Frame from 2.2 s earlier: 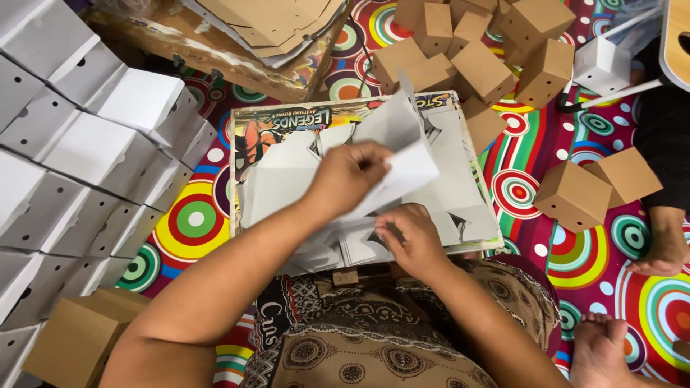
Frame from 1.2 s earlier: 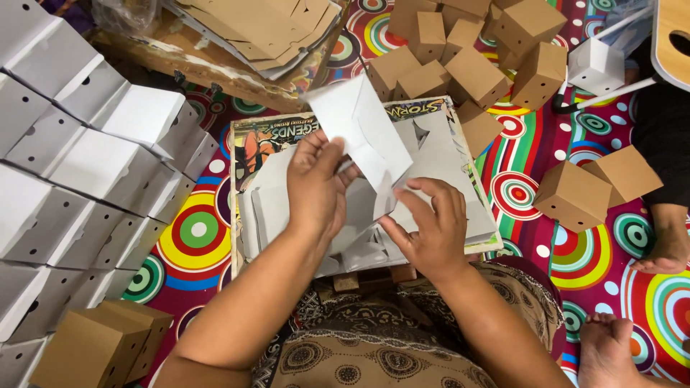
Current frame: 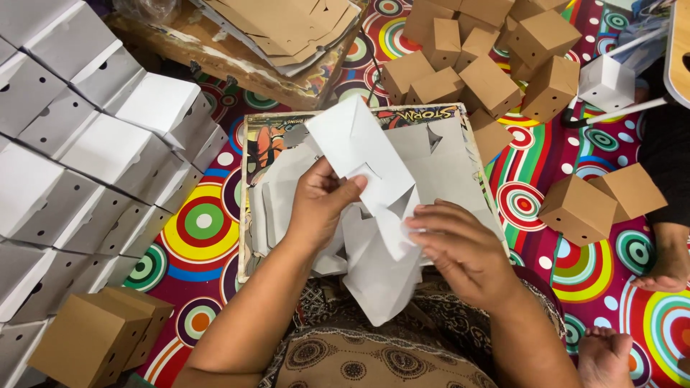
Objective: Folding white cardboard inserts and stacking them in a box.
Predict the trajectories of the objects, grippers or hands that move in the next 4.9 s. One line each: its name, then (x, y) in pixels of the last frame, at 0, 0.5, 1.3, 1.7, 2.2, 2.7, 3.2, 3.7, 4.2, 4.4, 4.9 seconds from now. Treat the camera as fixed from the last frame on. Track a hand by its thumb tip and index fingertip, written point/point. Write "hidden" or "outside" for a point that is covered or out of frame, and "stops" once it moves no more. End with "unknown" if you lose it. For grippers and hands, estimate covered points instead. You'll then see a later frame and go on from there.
white cardboard folding box: (367, 189) (385, 187) (370, 187) (365, 178) (365, 185) (378, 174) (427, 225) (433, 217) (453, 199) (447, 197) (396, 185)
left hand: (366, 178)/(360, 162) (396, 219)/(397, 198) (351, 184)/(366, 183) (343, 197)/(355, 191) (355, 201)/(366, 197) (412, 227)/(413, 191) (361, 278)/(376, 254) (372, 259)/(383, 262) (407, 232)/(410, 241) (415, 230)/(419, 238) (422, 214)/(424, 214)
right hand: (425, 242)/(409, 234) (402, 207)/(401, 205) (424, 282)/(438, 232) (421, 233)/(411, 229) (416, 228)/(405, 225) (435, 179)/(430, 177) (437, 172)/(430, 176) (471, 282)/(461, 257) (491, 235)/(489, 234) (459, 235)/(460, 230) (432, 222)/(428, 219)

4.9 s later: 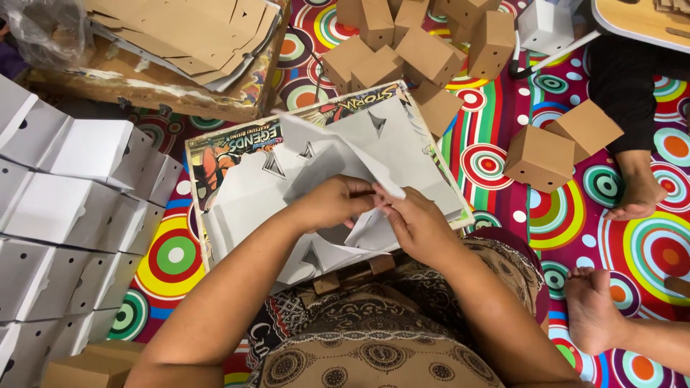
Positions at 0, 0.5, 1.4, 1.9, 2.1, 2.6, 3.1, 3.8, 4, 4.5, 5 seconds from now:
white cardboard folding box: (345, 178) (340, 154) (330, 181) (368, 175) (346, 176) (347, 183) (354, 197) (353, 194) (353, 195) (358, 189) (357, 187)
left hand: (378, 201)/(383, 200) (340, 155)/(334, 152) (348, 164)/(337, 173) (410, 211)/(391, 173) (397, 254)/(401, 239) (287, 172)/(271, 145) (309, 204)/(310, 186) (308, 206)/(306, 177) (308, 203)/(314, 176) (314, 203)/(313, 185) (323, 203)/(322, 183)
right hand: (385, 208)/(381, 205) (362, 218)/(387, 193) (383, 189)/(375, 183) (402, 187)/(407, 175) (392, 206)/(397, 190) (414, 143)/(417, 132) (399, 190)/(390, 186) (396, 192)/(390, 189) (394, 193)/(389, 191) (401, 190)/(392, 182) (394, 188)/(388, 185)

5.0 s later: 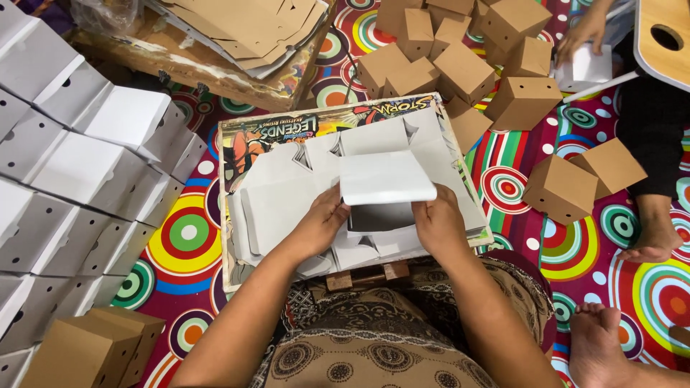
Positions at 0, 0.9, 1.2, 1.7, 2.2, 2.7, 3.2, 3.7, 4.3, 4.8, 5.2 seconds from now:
white cardboard folding box: (385, 190) (379, 186) (379, 184) (364, 178) outside outside outside hidden hidden hidden hidden
white cardboard folding box: (313, 185) (313, 185) (313, 185) (313, 185) (313, 185) (313, 185) (313, 185) (313, 185) (353, 188) (358, 192) (359, 188)
left hand: (351, 200)/(350, 181) (351, 216)/(360, 196) (352, 214)/(354, 206) (331, 204)/(321, 177) outside (33, 195)/outside outside (73, 119)/(61, 161) (390, 256)/(394, 228) (392, 252)/(396, 229) (386, 249)/(393, 227)
right hand: (422, 196)/(414, 193) (415, 218)/(414, 196) (409, 219)/(408, 207) (407, 221)/(402, 201) (392, 216)/(388, 191) (395, 222)/(389, 201) (400, 235)/(393, 216) (409, 252)/(402, 236) (402, 246)/(401, 239) (410, 248)/(409, 237) (422, 240)/(420, 234)

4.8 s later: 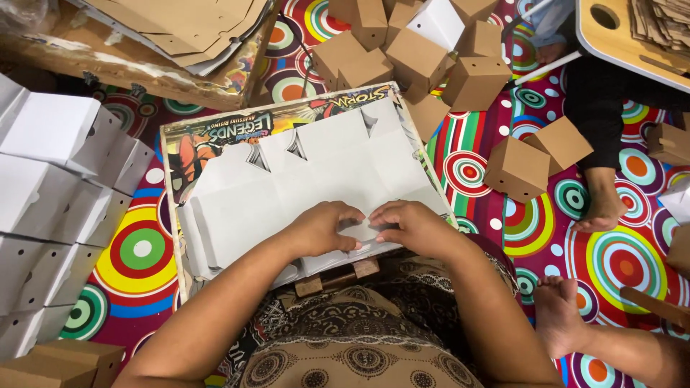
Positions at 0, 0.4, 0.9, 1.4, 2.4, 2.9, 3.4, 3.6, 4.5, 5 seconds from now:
white cardboard folding box: (315, 189) (316, 185) (313, 189) (313, 192) (325, 191) (311, 196) (309, 199) (329, 178) (300, 175) (370, 206)
left hand: (358, 246)/(360, 221) (351, 243)/(357, 220) (363, 254)/(371, 226) (357, 249)/(365, 220) (335, 194)/(343, 192) (354, 209)/(362, 208) (359, 187)/(364, 185) (333, 137)/(338, 132) (362, 186)/(349, 177) (318, 282)/(333, 247)
right hand: (375, 239)/(374, 229) (387, 230)/(384, 224) (407, 218)/(397, 206) (427, 221)/(422, 213) (442, 208)/(436, 195) (396, 202)/(390, 209) (401, 199)/(392, 193) (376, 230)/(389, 205) (371, 183)/(368, 174) (400, 157)/(410, 162)

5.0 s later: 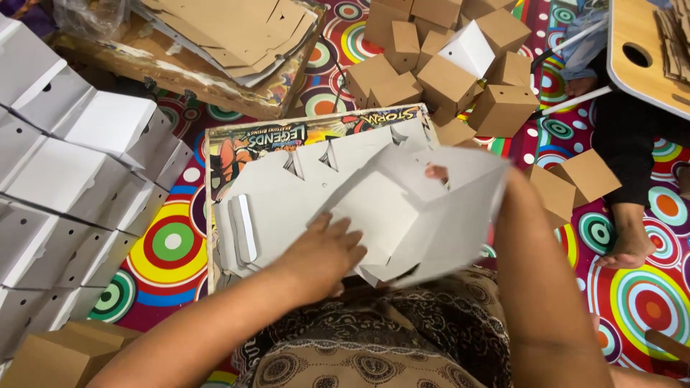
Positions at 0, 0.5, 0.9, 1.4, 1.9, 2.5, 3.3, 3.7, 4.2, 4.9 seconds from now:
white cardboard folding box: (404, 216) (396, 198) (397, 188) (393, 182) (367, 171) (372, 183) (363, 194) (383, 213) (387, 212) (392, 215)
left hand: (343, 285)/(361, 254) (360, 252)/(362, 253) (391, 255)/(394, 257) (404, 220)/(406, 223) (396, 194)/(397, 194) (387, 178)/(374, 184) (413, 204)/(409, 201) (415, 293)/(409, 284) (334, 220)/(330, 193) (346, 212)/(343, 195)
right hand: (431, 174)/(441, 180) (465, 177)/(460, 180) (440, 242)/(434, 242) (421, 229)/(420, 231) (434, 216)/(429, 196) (411, 227)/(408, 214) (421, 201)/(424, 190) (421, 215)/(429, 235) (436, 205)/(431, 205) (439, 206)/(431, 210)

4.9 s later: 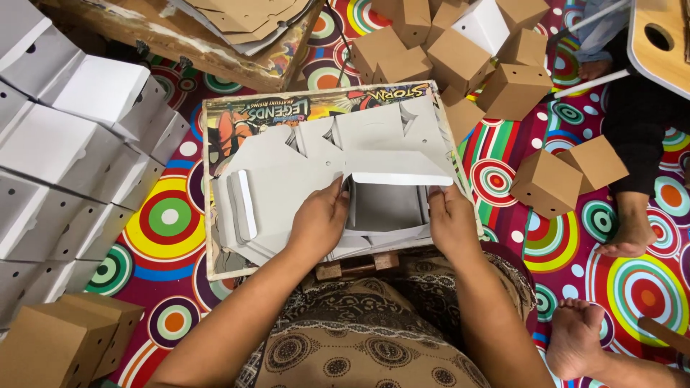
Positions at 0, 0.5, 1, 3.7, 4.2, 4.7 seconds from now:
white cardboard folding box: (392, 199) (390, 198) (387, 195) outside outside hidden
left hand: (345, 195)/(342, 177) (345, 195)/(346, 178) (346, 198)/(345, 187) outside outside outside
right hand: (441, 192)/(432, 196) (433, 185)/(423, 180) (426, 195)/(413, 208) unknown

